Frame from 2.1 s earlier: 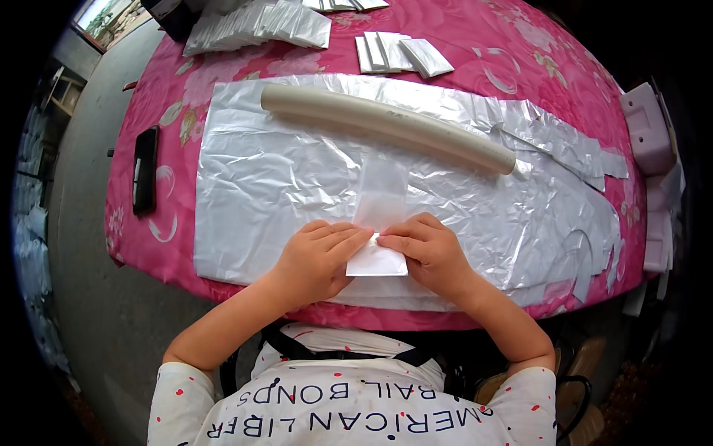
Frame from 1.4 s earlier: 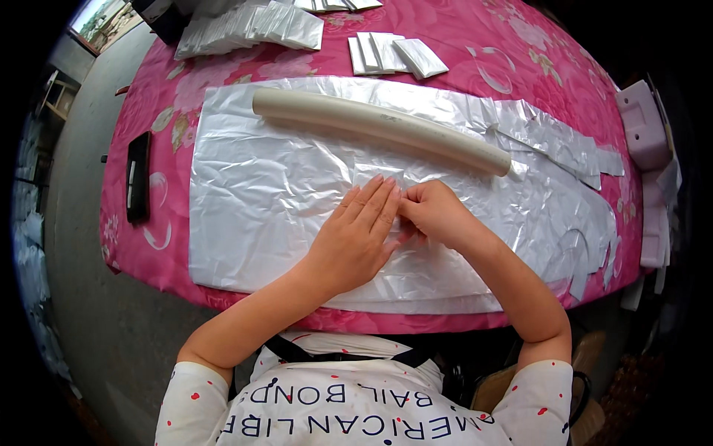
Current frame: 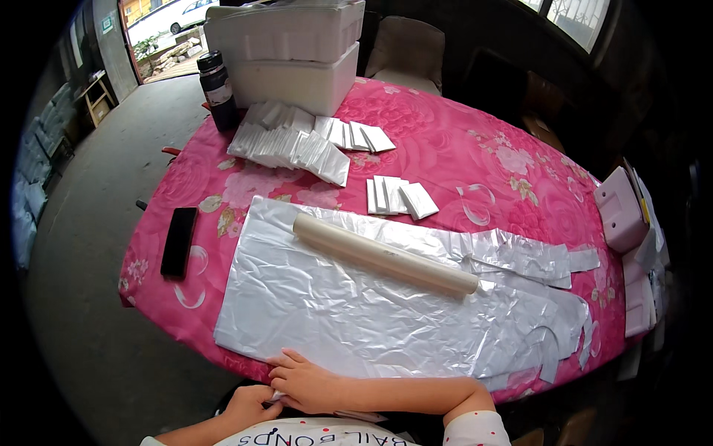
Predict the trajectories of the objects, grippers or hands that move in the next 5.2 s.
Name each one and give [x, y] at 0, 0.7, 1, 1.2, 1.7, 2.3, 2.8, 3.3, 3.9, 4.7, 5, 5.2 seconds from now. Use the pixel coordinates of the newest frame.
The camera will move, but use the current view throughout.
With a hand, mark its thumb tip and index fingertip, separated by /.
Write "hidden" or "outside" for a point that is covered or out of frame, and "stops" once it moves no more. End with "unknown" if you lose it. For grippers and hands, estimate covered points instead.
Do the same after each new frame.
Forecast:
small stack of folded plastic bags: [400, 197] [397, 206] [386, 202] [400, 191] [363, 335] [354, 327] [294, 301] [299, 266] [304, 145] [343, 134] [332, 137] [333, 137]
short row of folded plastic bags: [354, 136] [354, 136] [354, 136] [354, 136] [354, 136] [354, 136] [354, 136] [345, 133] [333, 128] hidden hidden hidden
left hand: [281, 407]/[280, 399] [375, 193]/[357, 191] [389, 192]/[383, 196] [395, 193]/[395, 191] [373, 352]/[346, 302] [346, 337]/[342, 323] [287, 310]/[284, 299] [292, 281]/[292, 262] [299, 145]/[300, 145] [348, 121]/[333, 121] [312, 130]/[305, 133] [314, 135]/[308, 138]
right hand: [287, 400]/[275, 386] [418, 206]/[433, 201] [388, 202]/[399, 202] [394, 203]/[411, 180] [362, 342]/[379, 297] [346, 343]/[351, 320] [407, 202]/[416, 171] unknown

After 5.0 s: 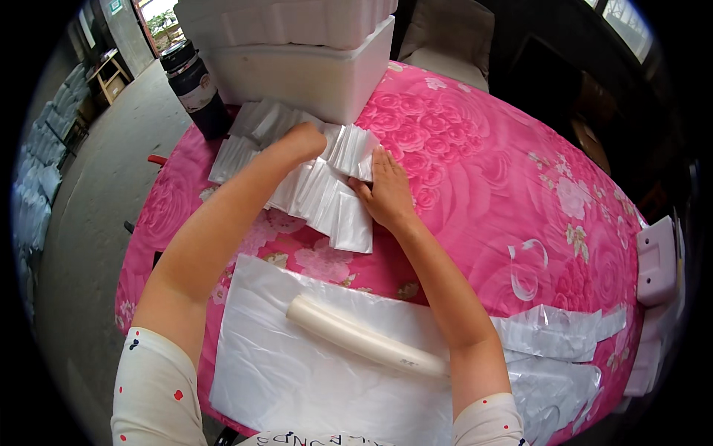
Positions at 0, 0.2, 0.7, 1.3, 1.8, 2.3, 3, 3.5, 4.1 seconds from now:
white plastic pipe: [373, 347] [373, 347] [373, 347] [373, 347] [373, 347] [373, 347] [373, 347] [373, 347] [399, 348]
left hand: [322, 140]/[315, 140] [325, 146]/[318, 146] [342, 139]/[334, 145] [344, 139]/[335, 141] [337, 124]/[325, 113] [342, 119]/[335, 111] [326, 244]/[336, 182] [300, 267]/[298, 205] [325, 410]/[318, 367]

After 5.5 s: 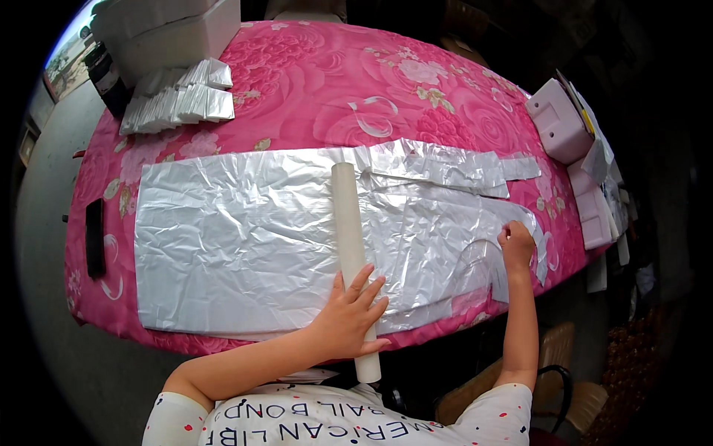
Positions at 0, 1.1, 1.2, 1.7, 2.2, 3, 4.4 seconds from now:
white plastic pipe: [352, 262] [356, 269] [355, 272] [356, 272] [356, 272] [356, 272] [307, 281]
white plastic bag: [334, 234] [282, 241] [269, 241] [276, 237] [232, 233] [260, 235] [257, 242]
left hand: [387, 342]/[383, 301] [275, 275]/[283, 244] [323, 278]/[326, 242] [347, 275]/[341, 234] [347, 277]/[340, 239] [327, 240]/[310, 198] [270, 237]/[269, 202]
right hand: [505, 232]/[506, 230] [360, 357]/[378, 349] [361, 358]/[376, 349] [357, 213]/[353, 224] [307, 153]/[307, 121] [370, 181]/[377, 146] [278, 321]/[265, 268]

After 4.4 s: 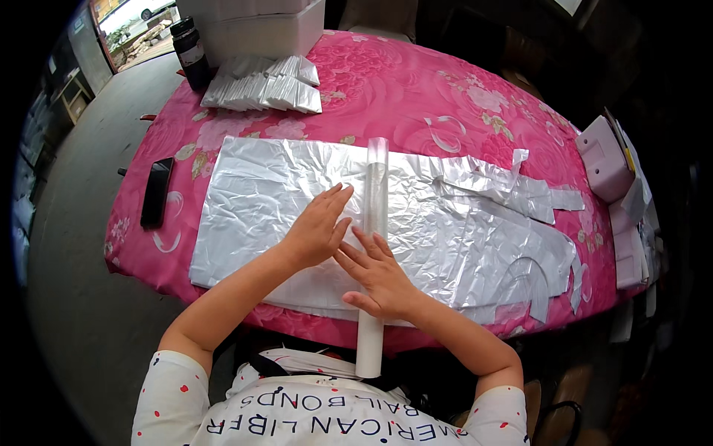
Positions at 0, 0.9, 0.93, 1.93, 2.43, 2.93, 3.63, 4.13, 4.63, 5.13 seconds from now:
white plastic pipe: [374, 265] [224, 236] [223, 238] [297, 233] [296, 290] [293, 295] [342, 335] [335, 263] [348, 262] [366, 282]
white plastic bag: [334, 223] [224, 201] [222, 201] [309, 189] [313, 258] [311, 266] [361, 245] [345, 233] [346, 235] [343, 243]
left hand: [346, 221]/[350, 190] [240, 333]/[214, 303] [239, 333]/[217, 304] [278, 311]/[288, 301] [254, 339]/[267, 353] [245, 346]/[267, 358] [251, 343]/[264, 320] [319, 340]/[337, 299] [331, 354]/[350, 316] [332, 345]/[354, 311]
right hand: [339, 298]/[336, 248] [204, 261]/[193, 227] [205, 258]/[197, 220] [262, 256]/[271, 235] [360, 186]/[362, 181] [348, 213]/[352, 221] [409, 174]/[410, 179] [376, 170]/[379, 169] [385, 279]/[373, 245] [406, 287]/[388, 259]

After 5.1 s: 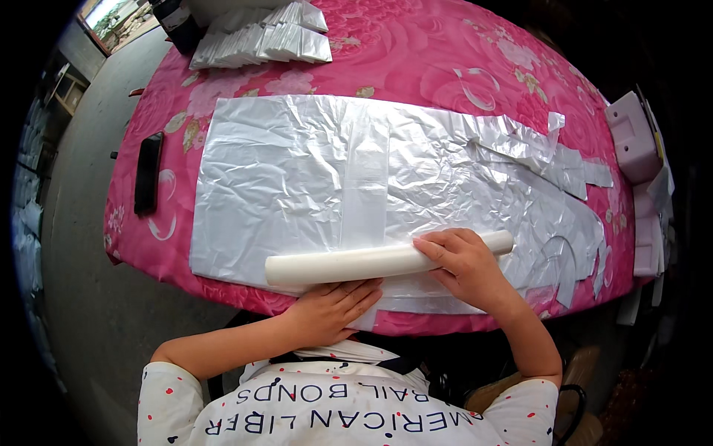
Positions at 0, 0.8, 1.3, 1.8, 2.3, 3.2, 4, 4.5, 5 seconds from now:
white plastic pipe: [392, 261] [369, 131] stops
white plastic bag: [364, 212] [362, 237] [369, 213] [371, 201] [370, 214] [372, 234] [383, 211] [373, 208] [271, 326]
left hand: [353, 329]/[377, 291] [340, 320]/[366, 305] [348, 246]/[345, 214] [367, 258]/[364, 210] [343, 249]/[365, 227] [350, 261]/[368, 242] [391, 236]/[382, 178] [382, 248]/[363, 193] [280, 325]/[292, 328]
right hand: [437, 267]/[420, 236] [385, 275]/[356, 252] [380, 234]/[383, 237] [379, 231]/[386, 194] [392, 236]/[369, 217] [391, 255]/[385, 243] [386, 201]/[394, 221] [399, 206]/[409, 189] [267, 309]/[257, 271]

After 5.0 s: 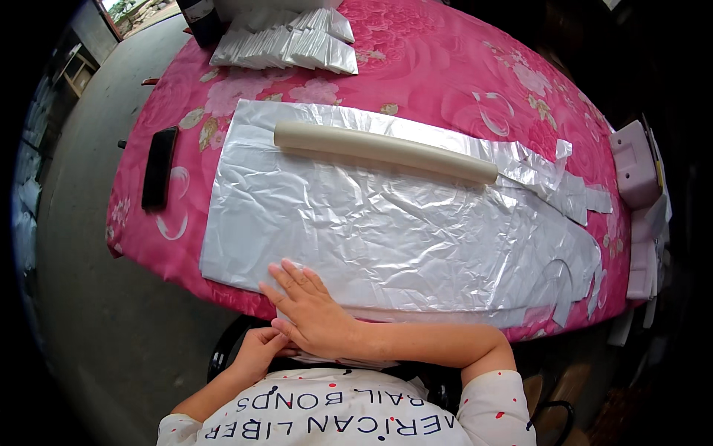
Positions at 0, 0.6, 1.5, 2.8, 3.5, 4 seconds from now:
white plastic pipe: [388, 149] [388, 149] [421, 237] [475, 256] [447, 256] [462, 255]
white plastic bag: [281, 334] [410, 83] [431, 96] stops
white plastic bag: [401, 217] [401, 217] [401, 217] [432, 227] [348, 205] [359, 217]
left hand: [287, 333]/[298, 337] [294, 336]/[297, 320] [418, 301]/[435, 249] [463, 289]/[460, 280] [247, 221]/[245, 216] [362, 309]/[355, 285]
right hand: [279, 318]/[269, 280] [421, 89]/[419, 92] [458, 273]/[462, 240] [456, 312]/[452, 294] [434, 347]/[450, 341] [435, 338]/[451, 299]

